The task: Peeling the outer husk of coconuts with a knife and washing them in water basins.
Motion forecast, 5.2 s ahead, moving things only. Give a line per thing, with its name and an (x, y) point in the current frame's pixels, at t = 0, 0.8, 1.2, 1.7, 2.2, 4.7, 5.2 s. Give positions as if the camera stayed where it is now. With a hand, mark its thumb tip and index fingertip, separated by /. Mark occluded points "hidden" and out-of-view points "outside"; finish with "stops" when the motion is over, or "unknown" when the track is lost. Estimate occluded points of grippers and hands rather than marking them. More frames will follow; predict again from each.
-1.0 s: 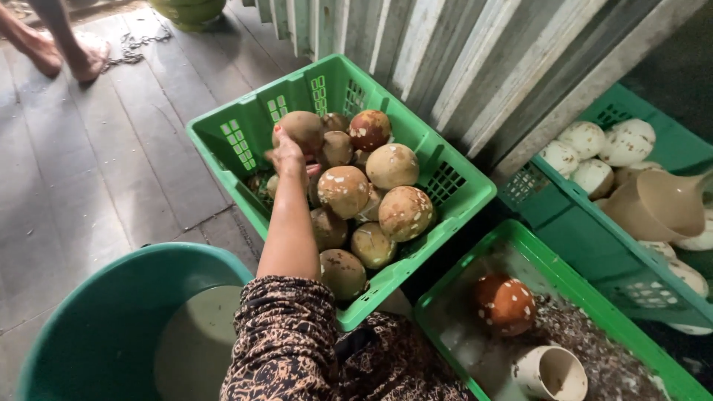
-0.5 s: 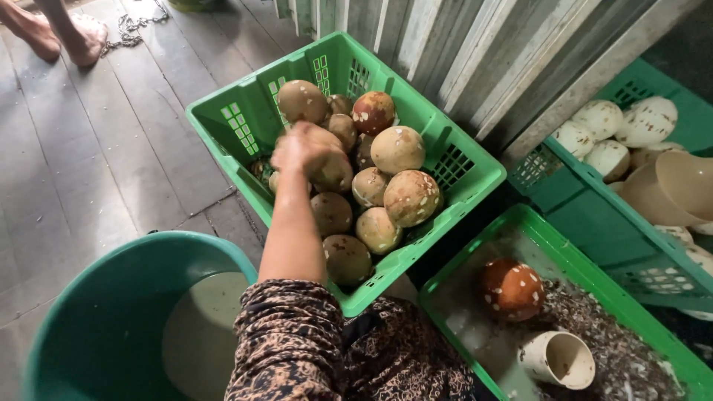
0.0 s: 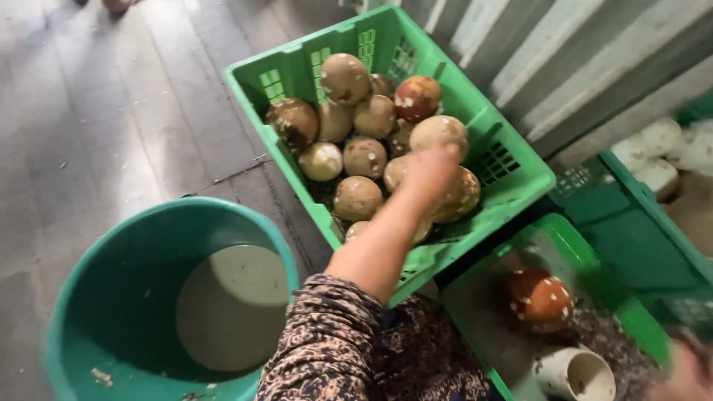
black-handled knife: hidden (513, 170) (532, 149) (527, 149) (519, 152) hidden hidden
large mottled coconut: (452, 193) (363, 156) (331, 174) stops
large pale tan coconut: (439, 138) (439, 138) (452, 146) (376, 91) (339, 122) stops
brown streaked coconut: (402, 174) (402, 174) (402, 174) (402, 174) (410, 177) (402, 175) (414, 149)
left hand: (448, 157)/(446, 155) (374, 126)/(365, 117) (448, 151)/(475, 132) (398, 119)/(382, 57) (435, 168)/(418, 161) (395, 159)/(384, 139) (427, 146)/(407, 127)
right hand: (648, 303)/(658, 294) (505, 167)/(510, 162) (532, 150)/(533, 150) (524, 155)/(529, 154) (515, 153)/(521, 153) unknown

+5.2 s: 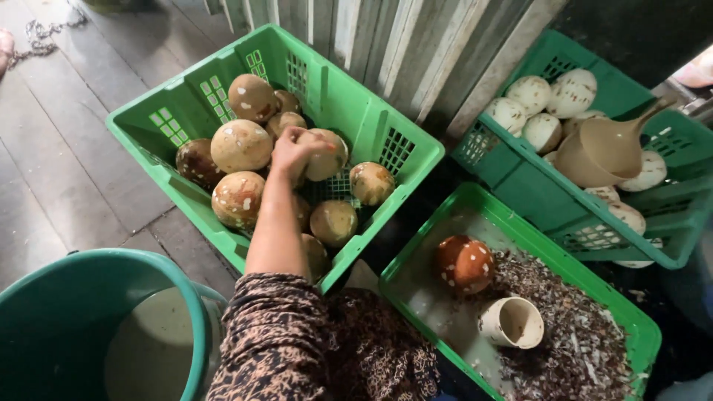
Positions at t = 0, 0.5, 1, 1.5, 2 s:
brown streaked coconut: (322, 154) (459, 164) outside outside outside
left hand: (333, 148)/(313, 134) (448, 117)/(477, 132) outside outside (644, 400)/(635, 389)

